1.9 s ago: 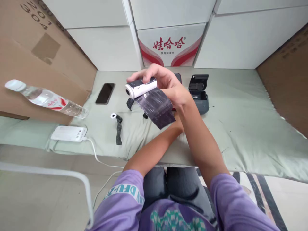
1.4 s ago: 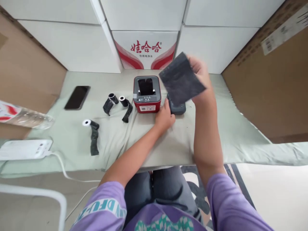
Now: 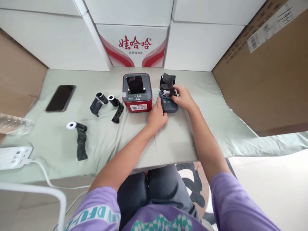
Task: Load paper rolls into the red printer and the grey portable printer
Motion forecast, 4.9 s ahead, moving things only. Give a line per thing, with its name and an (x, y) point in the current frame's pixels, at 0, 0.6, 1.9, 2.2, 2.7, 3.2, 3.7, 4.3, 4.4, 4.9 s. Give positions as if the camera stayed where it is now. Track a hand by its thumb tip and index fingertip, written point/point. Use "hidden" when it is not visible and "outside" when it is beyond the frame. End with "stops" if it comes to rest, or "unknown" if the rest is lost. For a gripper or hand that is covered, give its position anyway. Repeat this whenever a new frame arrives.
black and white paper roll: (170, 92) (167, 91) (167, 98) hidden hidden hidden hidden hidden hidden hidden
left hand: (163, 112)/(159, 97) (164, 113)/(159, 97) (171, 114)/(176, 110) (169, 115)/(176, 107) (167, 113)/(163, 94) (170, 109)/(159, 90) (165, 98)/(164, 94) (166, 100)/(164, 95) stops
right hand: (170, 96)/(169, 94) (169, 95)/(166, 92) (180, 87)/(174, 78) (178, 89)/(173, 85) (174, 94)/(173, 87) (173, 94)/(175, 85) (173, 92)/(172, 95) (175, 100)/(169, 93) stops

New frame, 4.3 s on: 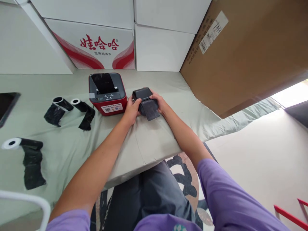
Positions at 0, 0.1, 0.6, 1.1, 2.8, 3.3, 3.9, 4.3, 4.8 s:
left hand: (141, 98)/(139, 94) (141, 99)/(139, 94) (141, 99)/(138, 93) (141, 99)/(138, 93) (138, 94)/(136, 90) stops
right hand: (150, 97)/(143, 91) (150, 97)/(143, 91) (150, 97)/(144, 91) (149, 96)/(144, 91) (150, 92)/(146, 95) (152, 87)/(144, 94) stops

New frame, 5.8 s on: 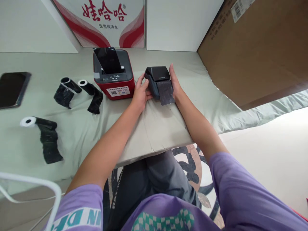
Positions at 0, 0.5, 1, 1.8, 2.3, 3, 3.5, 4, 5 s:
red printer: (114, 74) (114, 74) (114, 74) (114, 74) (114, 74) (114, 74) (114, 74) (117, 81) (124, 104)
left hand: (148, 75)/(146, 72) (146, 74)/(148, 72) (151, 73)/(149, 75) (154, 76)/(146, 76) (152, 76)/(147, 74) (156, 88)/(149, 74) (112, 69)/(97, 45) (99, 75)/(111, 80) (105, 107)/(105, 95)
right hand: (170, 61)/(154, 79) (167, 65)/(156, 75) (163, 70)/(156, 78) (162, 72)/(157, 75) (162, 71)/(159, 71) (160, 70)/(158, 67) (146, 60)/(144, 53) (117, 95)/(128, 63) (139, 106)/(139, 78)

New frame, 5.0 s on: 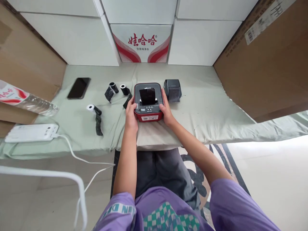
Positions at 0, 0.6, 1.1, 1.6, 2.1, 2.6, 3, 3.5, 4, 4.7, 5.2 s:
black and white paper roll: hidden hidden hidden (148, 96) (148, 96) (147, 96) (151, 97) (145, 97) (132, 100) (118, 103) (122, 116)
left hand: (135, 103)/(136, 96) (133, 102)/(137, 94) (135, 103)/(135, 94) (138, 103)/(135, 93) (136, 104)/(135, 94) (140, 93)/(144, 92) (152, 98)/(152, 101) (145, 98)/(146, 94) unknown
right hand: (160, 105)/(161, 86) (161, 105)/(157, 88) (154, 116)/(158, 87) stops

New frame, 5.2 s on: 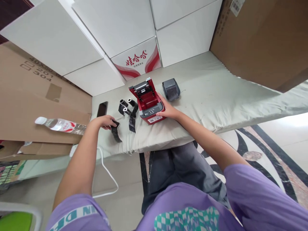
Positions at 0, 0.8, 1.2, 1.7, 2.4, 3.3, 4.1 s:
red printer: (149, 104) (149, 104) (151, 105) (155, 108) stops
black and white paper roll: (114, 124) (115, 90) (136, 93) (155, 98) (153, 98) (154, 97) (152, 102)
left hand: (120, 128)/(116, 123) (119, 97)/(116, 88) (137, 98)/(136, 93) (152, 102)/(152, 98) (149, 103)/(148, 98) (154, 101)/(152, 96) (147, 106)/(150, 106)
right hand: (156, 116)/(153, 91) (156, 116)/(153, 91) (157, 110)/(156, 93) (159, 105)/(157, 100) (161, 104)/(160, 98) (161, 101)/(158, 98) (160, 102)/(159, 98)

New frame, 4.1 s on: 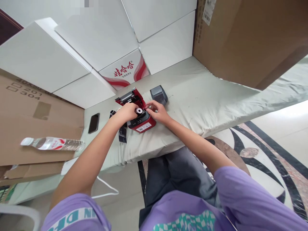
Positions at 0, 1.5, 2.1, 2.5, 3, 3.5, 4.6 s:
black and white paper roll: (138, 111) (137, 112) (138, 112) (138, 109) (137, 118) hidden hidden
left hand: (134, 115)/(139, 114) (143, 111)/(141, 109) (131, 113)/(138, 103) (133, 110)/(136, 100) (111, 97)/(126, 104) (134, 105)/(134, 102) (139, 121)/(142, 115)

